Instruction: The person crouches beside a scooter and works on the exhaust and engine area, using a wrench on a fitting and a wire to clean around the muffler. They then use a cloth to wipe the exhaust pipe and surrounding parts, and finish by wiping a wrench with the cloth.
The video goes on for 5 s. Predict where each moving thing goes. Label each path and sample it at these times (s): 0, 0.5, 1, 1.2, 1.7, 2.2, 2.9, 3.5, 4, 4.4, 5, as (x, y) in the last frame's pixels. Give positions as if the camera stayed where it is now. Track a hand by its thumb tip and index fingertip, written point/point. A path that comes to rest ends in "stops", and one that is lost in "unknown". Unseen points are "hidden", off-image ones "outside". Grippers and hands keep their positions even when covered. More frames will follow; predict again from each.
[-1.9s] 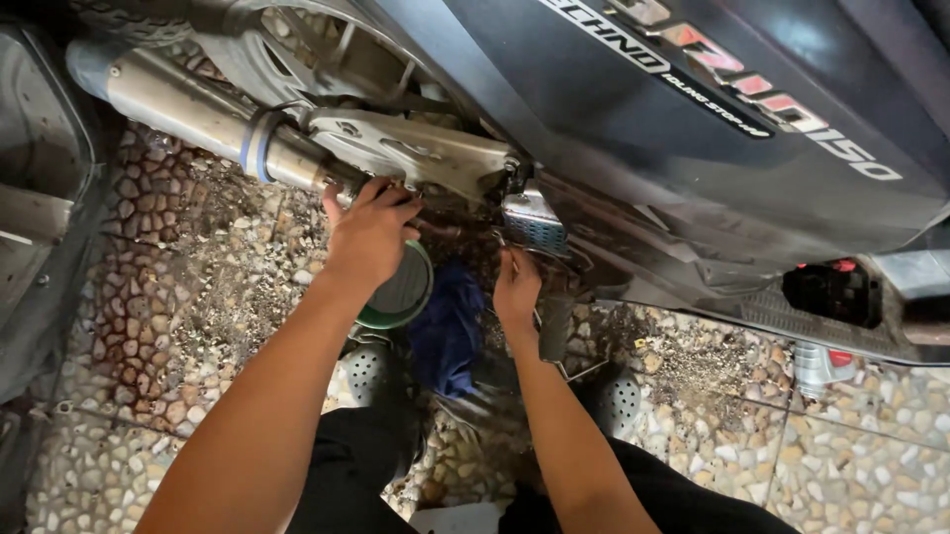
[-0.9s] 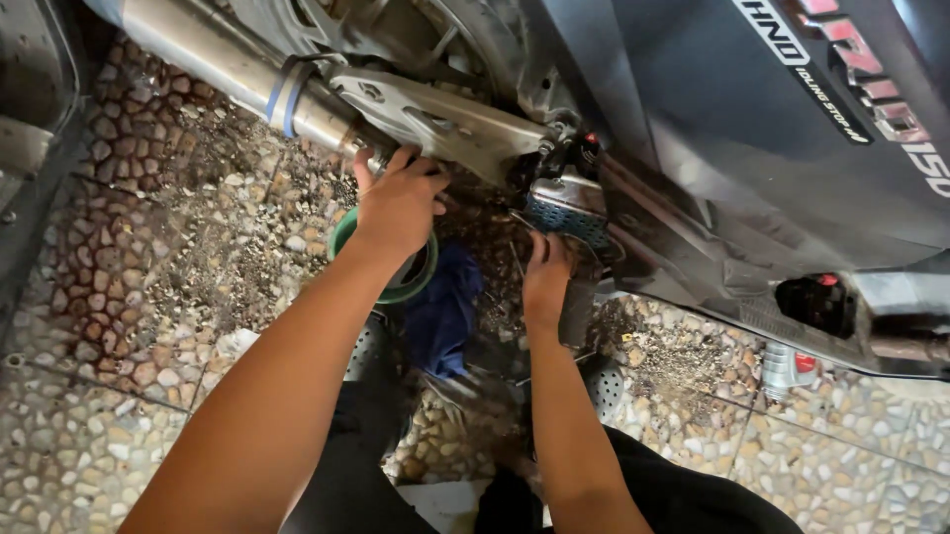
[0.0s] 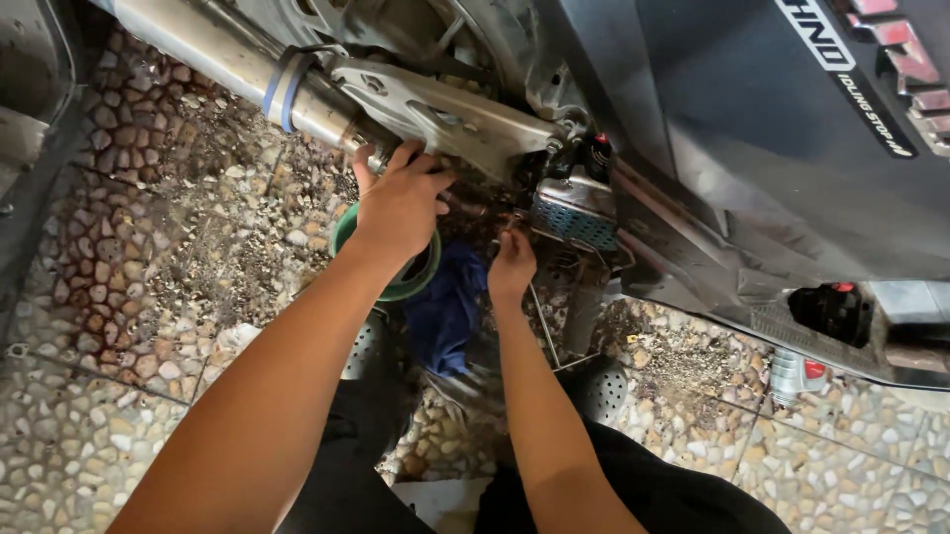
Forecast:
small metal wrench: (509, 234) (511, 231) (512, 228) (518, 225) (542, 229) (518, 244) (512, 230) (544, 227) (512, 245) (509, 237) (526, 233)
right hand: (507, 232)/(510, 230) (509, 226)/(511, 224) (509, 221)/(508, 222) (513, 222)/(510, 224) (544, 235)/(550, 235) (519, 253)/(518, 246) (509, 229)/(511, 226) (549, 240)/(551, 232) (512, 254)/(512, 245) (505, 242)/(503, 236) (523, 231)/(528, 227)

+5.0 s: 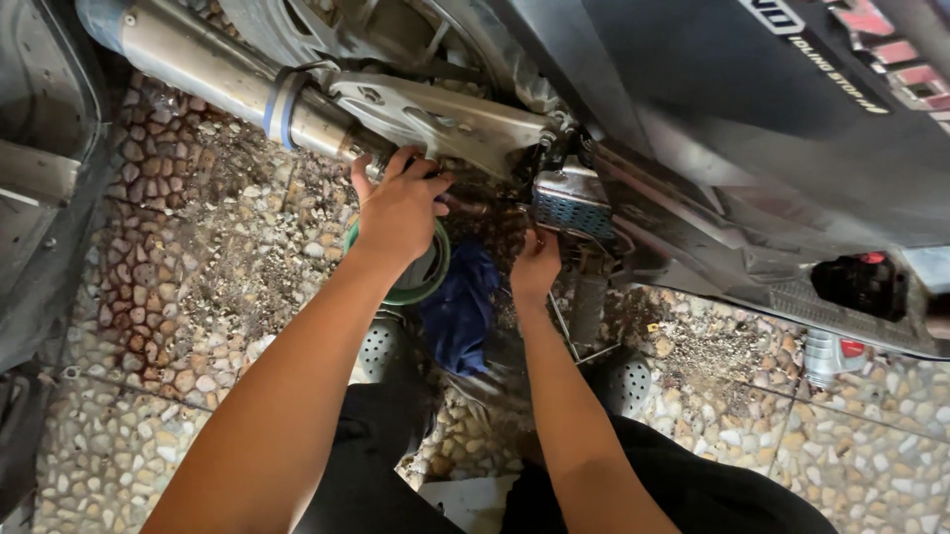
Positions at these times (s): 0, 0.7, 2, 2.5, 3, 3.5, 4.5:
small metal wrench: (534, 231) (543, 227) (527, 226) (548, 227) (508, 234) (522, 228) (549, 220)
right hand: (531, 229)/(537, 225) (551, 242)/(557, 239) (527, 227)/(530, 223) (557, 238)/(557, 230) (505, 241)/(506, 238) (518, 226)/(521, 222) (557, 226)/(558, 224)

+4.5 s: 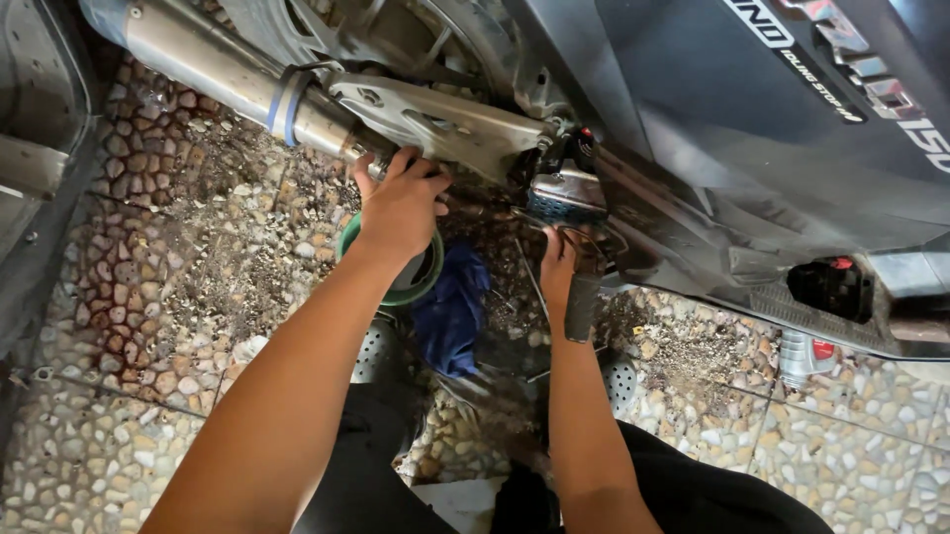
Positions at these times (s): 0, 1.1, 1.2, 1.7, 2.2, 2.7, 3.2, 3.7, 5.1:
small metal wrench: (543, 225) (503, 242) (505, 240) (524, 233) (546, 224) (505, 239) (510, 232) (544, 232) (514, 230)
right hand: (551, 231)/(552, 229) (498, 250)/(495, 245) (502, 246)/(501, 241) (525, 234)/(528, 231) (558, 230)/(565, 223) (500, 252)/(499, 246) (506, 238)/(507, 233) (550, 248)/(554, 239) (513, 234)/(510, 227)

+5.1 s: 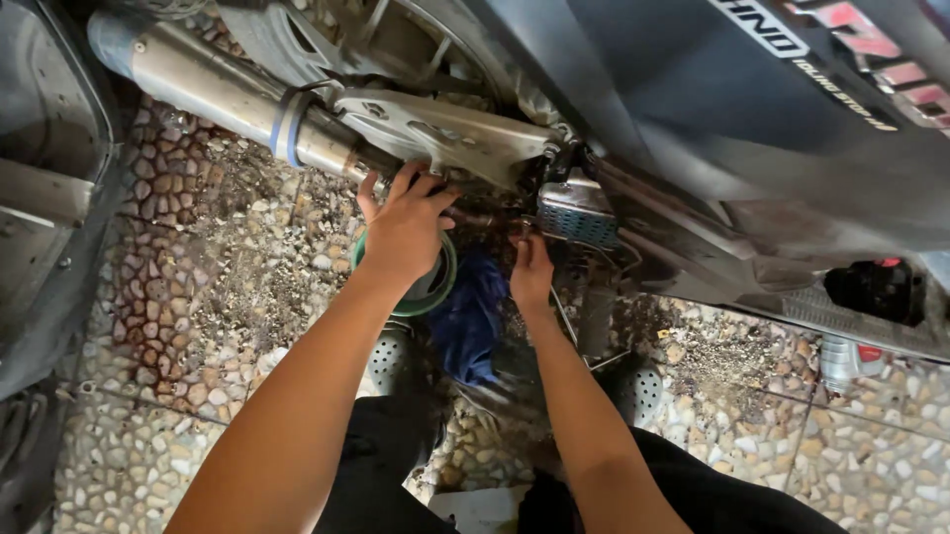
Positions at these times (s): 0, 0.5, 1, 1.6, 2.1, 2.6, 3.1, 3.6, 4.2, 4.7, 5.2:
small metal wrench: (524, 236) (526, 237) (523, 236) (539, 235) (558, 235) (491, 259) (515, 238) (552, 238) (527, 254) (516, 235) (519, 238)
right hand: (523, 241)/(519, 233) (525, 242)/(519, 240) (523, 237)/(516, 234) (540, 237)/(543, 234) (567, 245)/(571, 239) (490, 264)/(488, 261) (514, 244)/(514, 237) (560, 251)/(563, 241) (525, 261)/(526, 253) (512, 238)/(508, 234) (518, 240)/(513, 236)

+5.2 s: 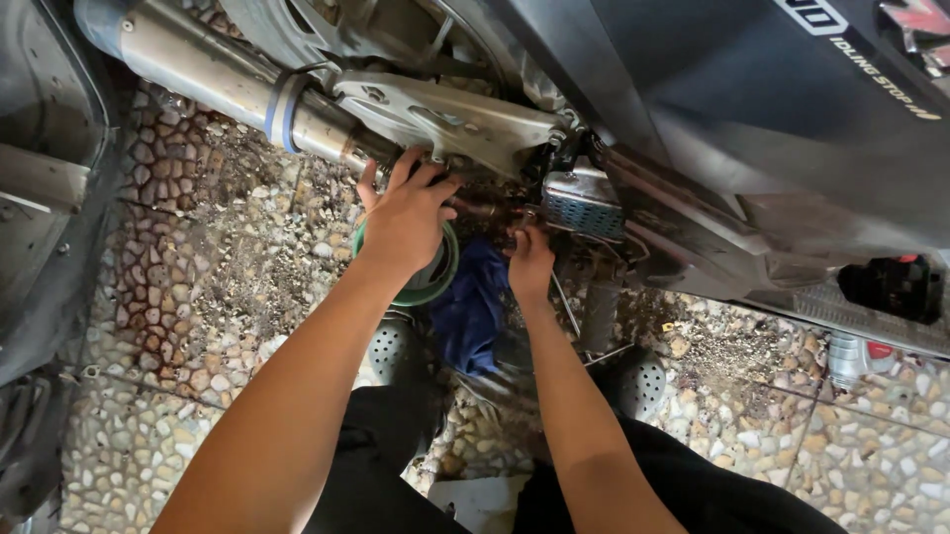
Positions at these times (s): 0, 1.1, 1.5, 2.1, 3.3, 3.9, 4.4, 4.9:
small metal wrench: (521, 228) (557, 226) (528, 243) (534, 225) (521, 234) (520, 229) (554, 232) (552, 232)
right hand: (520, 231)/(515, 227) (570, 244)/(573, 232) (524, 250)/(520, 244) (530, 227)/(528, 224) (519, 240)/(517, 235) (515, 232)/(514, 230) (561, 243)/(562, 233) (567, 243)/(567, 233)

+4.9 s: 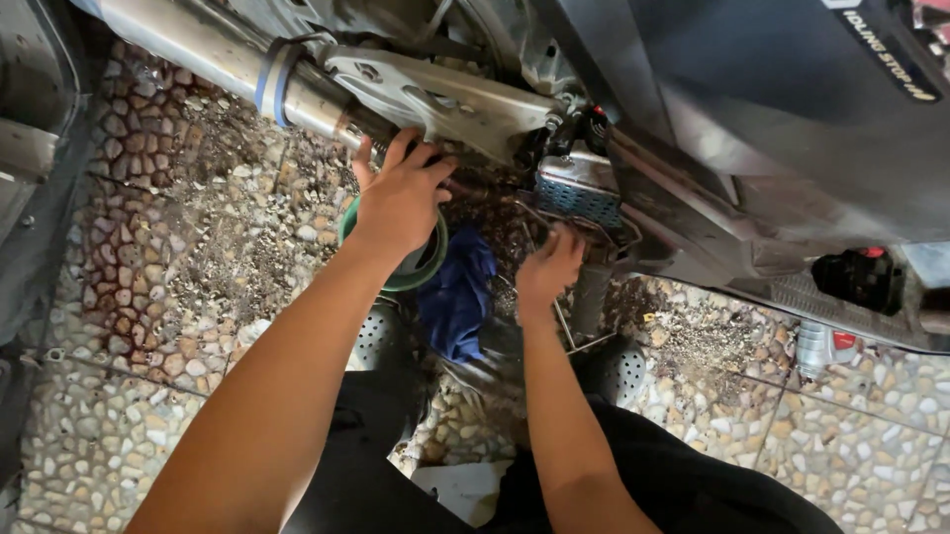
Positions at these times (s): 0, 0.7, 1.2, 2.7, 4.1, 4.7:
small metal wrench: (543, 221) (507, 215) (527, 217) (507, 210) (512, 218) (544, 217)
right hand: (558, 232)/(558, 223) (506, 219)/(504, 209) (528, 222)/(529, 218) (501, 213)/(498, 213) (510, 226)/(506, 220) (546, 223)/(548, 214)

